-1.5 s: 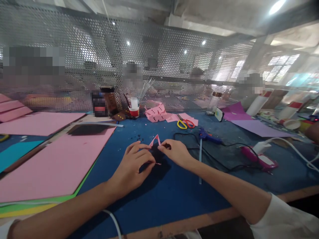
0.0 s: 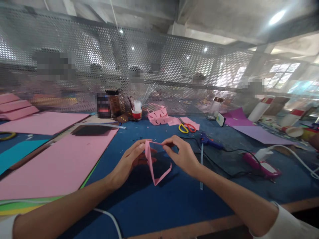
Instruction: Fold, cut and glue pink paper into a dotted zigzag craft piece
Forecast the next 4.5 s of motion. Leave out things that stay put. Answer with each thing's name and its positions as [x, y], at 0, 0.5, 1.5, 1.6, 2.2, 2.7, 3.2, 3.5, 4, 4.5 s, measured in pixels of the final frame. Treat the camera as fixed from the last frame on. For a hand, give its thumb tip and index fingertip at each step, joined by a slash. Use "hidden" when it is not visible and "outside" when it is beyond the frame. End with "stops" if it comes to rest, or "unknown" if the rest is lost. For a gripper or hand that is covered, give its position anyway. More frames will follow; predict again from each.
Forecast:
pink folded paper glasses: [151, 164] [149, 169] [157, 180] [157, 181] stops
left hand: [144, 145]/[153, 142] [149, 150]/[151, 144] [153, 158]/[153, 159] [153, 158]/[153, 160] [152, 160]/[152, 162] [151, 160]/[151, 163] [151, 161]/[152, 164] stops
right hand: [166, 146]/[162, 146] [161, 150]/[157, 150] [157, 158]/[155, 158] [157, 158]/[155, 159] [157, 160]/[156, 161] [157, 160]/[156, 161] [157, 160]/[156, 162] [157, 161]/[155, 162] [156, 162]/[155, 163] [157, 163]/[155, 164]

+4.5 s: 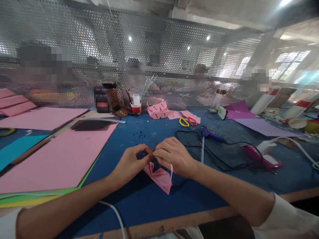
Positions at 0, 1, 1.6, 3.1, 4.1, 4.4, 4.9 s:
left hand: [153, 154]/[153, 159] [152, 153]/[153, 157] [152, 155]/[153, 157] [152, 156]/[154, 157] [153, 154]/[153, 155] [153, 153]/[153, 154] [152, 152]/[152, 152]
right hand: [157, 157]/[155, 157] [156, 154]/[156, 154] [157, 155]/[158, 155] [159, 156]/[158, 157] [158, 151]/[158, 154] [158, 150]/[157, 152] [161, 145]/[157, 147]

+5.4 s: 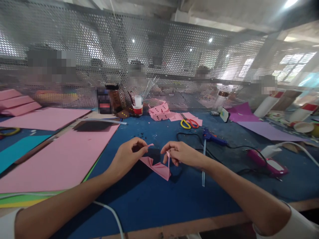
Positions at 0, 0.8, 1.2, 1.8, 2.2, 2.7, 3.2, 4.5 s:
pink folded paper glasses: [157, 168] [155, 156] [153, 153] [153, 150] [157, 147] [156, 148] stops
left hand: [151, 146]/[147, 148] [146, 141]/[142, 143] [143, 140]/[136, 144] [141, 140]/[138, 144] [143, 141]/[143, 139] [144, 147]/[144, 140] [144, 147]/[144, 142] [140, 142]/[142, 144]
right hand: [170, 155]/[162, 155] [168, 147]/[168, 152] [169, 140]/[167, 145] [169, 140]/[171, 142] [172, 139]/[169, 140] [172, 140]/[167, 141] [173, 143]/[167, 142] [173, 144]/[167, 144]

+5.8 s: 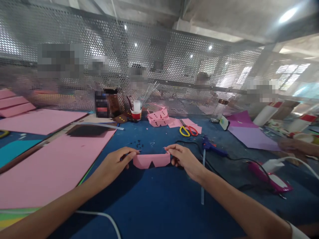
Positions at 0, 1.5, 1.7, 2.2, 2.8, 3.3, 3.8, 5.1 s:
pink folded paper glasses: [152, 160] [151, 160] [151, 159] [153, 159] [140, 141] [122, 135] [121, 136] [125, 143]
blue hot glue gun: [210, 146] hidden [209, 144] [210, 141] [179, 133] [168, 148] [167, 150] [160, 151]
left hand: [137, 152]/[138, 154] [137, 153]/[137, 154] [137, 153]/[137, 153] [141, 159]/[141, 155] [128, 144]/[129, 146] [110, 138]/[112, 139] [108, 138]/[110, 140] [115, 142]/[114, 146]
right hand: [169, 150]/[165, 151] [200, 139]/[198, 133] [214, 149]/[213, 143] [214, 147]/[214, 139] [172, 142]/[171, 138] [161, 153]/[161, 153] [160, 157]/[160, 157] [152, 155]/[154, 156]

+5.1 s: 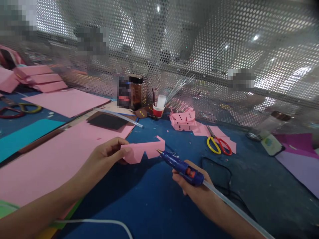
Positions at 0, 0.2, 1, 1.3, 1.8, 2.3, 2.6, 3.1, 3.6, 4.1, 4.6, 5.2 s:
pink folded paper glasses: [144, 150] [144, 152] [145, 154] [145, 154] [145, 154] [145, 154] [145, 154] [145, 154] [144, 153] [142, 148] [132, 134] [134, 137]
blue hot glue gun: [184, 170] [183, 170] [180, 170] [180, 169] [179, 170] [179, 169] [179, 169] [179, 169] [181, 169] [183, 166] [184, 162] [181, 160]
left hand: [132, 147]/[131, 151] [134, 149]/[132, 152] [134, 151]/[133, 154] [133, 151]/[132, 155] [132, 151]/[131, 154] [133, 150]/[132, 154] [134, 150]/[132, 154] [134, 150]/[133, 154] [133, 150]/[132, 154] [129, 146]/[129, 150] [121, 136]/[120, 139] [122, 137]/[122, 140]
right hand: [174, 175]/[175, 175] [173, 175]/[176, 178] [173, 175]/[180, 181] [173, 176]/[180, 181] [173, 175]/[180, 180] [174, 174]/[182, 181] [173, 175]/[182, 181] [174, 175]/[181, 180] [174, 175]/[180, 180] [175, 173]/[176, 173] [179, 169]/[181, 172] [179, 168]/[183, 173]

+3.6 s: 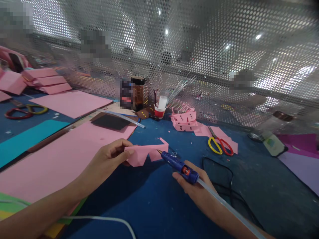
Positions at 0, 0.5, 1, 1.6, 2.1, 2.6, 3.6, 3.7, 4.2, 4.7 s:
pink folded paper glasses: [147, 153] [145, 148] [135, 134] [137, 137] [138, 137] [138, 137] [145, 148] [146, 150] [147, 151] [148, 153]
blue hot glue gun: [182, 169] [185, 166] [186, 161] [182, 160] [181, 159] [181, 158] [188, 166] [188, 166] [186, 168] [184, 169]
tiny black paper dot: hidden hidden hidden hidden hidden [163, 152] [158, 147] [158, 147] stops
left hand: [136, 149]/[135, 153] [132, 145]/[132, 149] [124, 136]/[123, 139] [125, 137]/[125, 140] [125, 138]/[126, 140] [126, 138]/[126, 141] [133, 146]/[133, 152] [134, 147]/[133, 154] stops
right hand: [176, 174]/[182, 179] [177, 172]/[178, 173] [180, 168]/[183, 172] [181, 167]/[185, 173] [180, 167]/[181, 169] [180, 166]/[180, 166] [177, 171]/[177, 172] stops

